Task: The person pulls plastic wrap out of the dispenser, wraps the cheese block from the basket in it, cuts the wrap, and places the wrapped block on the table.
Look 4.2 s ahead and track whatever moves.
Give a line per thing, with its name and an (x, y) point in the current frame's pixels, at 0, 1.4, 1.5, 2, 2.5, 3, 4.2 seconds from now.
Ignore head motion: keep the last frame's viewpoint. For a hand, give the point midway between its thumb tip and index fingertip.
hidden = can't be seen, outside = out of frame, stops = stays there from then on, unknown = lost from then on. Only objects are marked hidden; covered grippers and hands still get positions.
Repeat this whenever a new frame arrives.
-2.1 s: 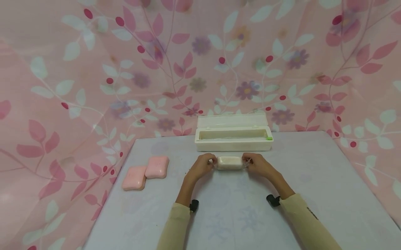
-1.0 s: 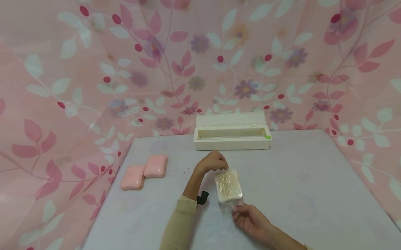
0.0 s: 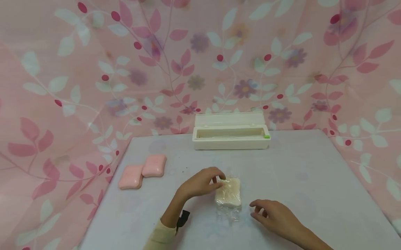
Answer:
left hand: (223, 184) (223, 210) (223, 208) (221, 203) (224, 198) (226, 204) (221, 197)
right hand: (249, 215) (230, 215) (230, 213) (232, 203) (230, 196) (230, 203) (243, 197)

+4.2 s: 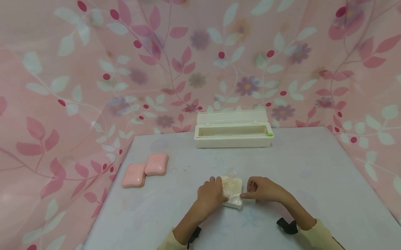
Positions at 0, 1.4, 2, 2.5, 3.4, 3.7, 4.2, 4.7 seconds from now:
left hand: (222, 196) (219, 191) (227, 202) (227, 197) (227, 196) (228, 191) (229, 189) (229, 196)
right hand: (245, 195) (256, 183) (254, 186) (240, 203) (235, 201) (237, 193) (230, 189) (230, 195)

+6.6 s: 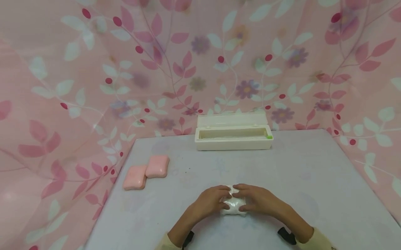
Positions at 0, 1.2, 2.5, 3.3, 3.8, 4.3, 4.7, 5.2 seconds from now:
white block in plastic wrap: (233, 201) (259, 181) (299, 175) (300, 173) stops
left hand: (230, 205) (230, 198) (221, 199) (216, 143) (217, 134) (220, 134) (217, 136) (218, 138)
right hand: (235, 204) (265, 188) (306, 179) (259, 138) (248, 135) (247, 125) stops

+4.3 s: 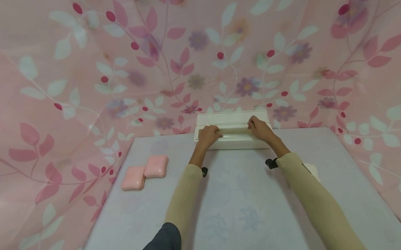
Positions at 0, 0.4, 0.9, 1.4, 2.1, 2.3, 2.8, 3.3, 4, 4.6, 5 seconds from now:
left hand: (220, 133) (216, 135) (217, 137) (220, 135) (209, 121) (208, 121) (206, 118) (209, 116) (207, 121) (203, 113) (203, 120)
right hand: (248, 124) (248, 124) (246, 127) (249, 128) (254, 122) (255, 119) (258, 116) (258, 118) (249, 126) (251, 119) (253, 121)

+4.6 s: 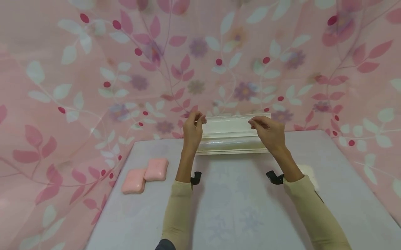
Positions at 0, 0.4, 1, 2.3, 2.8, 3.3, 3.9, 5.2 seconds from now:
clear plastic wrap sheet: (229, 129) (229, 132) (228, 134) (227, 128) (228, 128) (237, 135) (233, 141) (229, 199)
left hand: (202, 116) (203, 123) (207, 126) (204, 119) (196, 119) (191, 131) (191, 139) (205, 236)
right hand: (249, 121) (251, 123) (248, 128) (247, 122) (258, 113) unknown

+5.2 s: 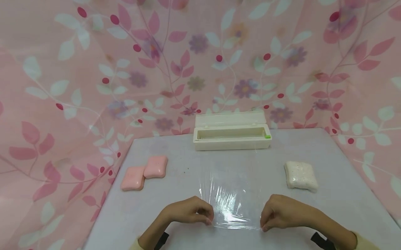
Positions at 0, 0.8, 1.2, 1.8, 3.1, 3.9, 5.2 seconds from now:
pink square block: (156, 167) (156, 167) (156, 167) (157, 165) (166, 168) (217, 175) (233, 190)
left hand: (209, 225) (209, 238) (210, 235) (168, 172) (166, 170) (219, 180) (228, 209)
right hand: (262, 232) (254, 231) stops

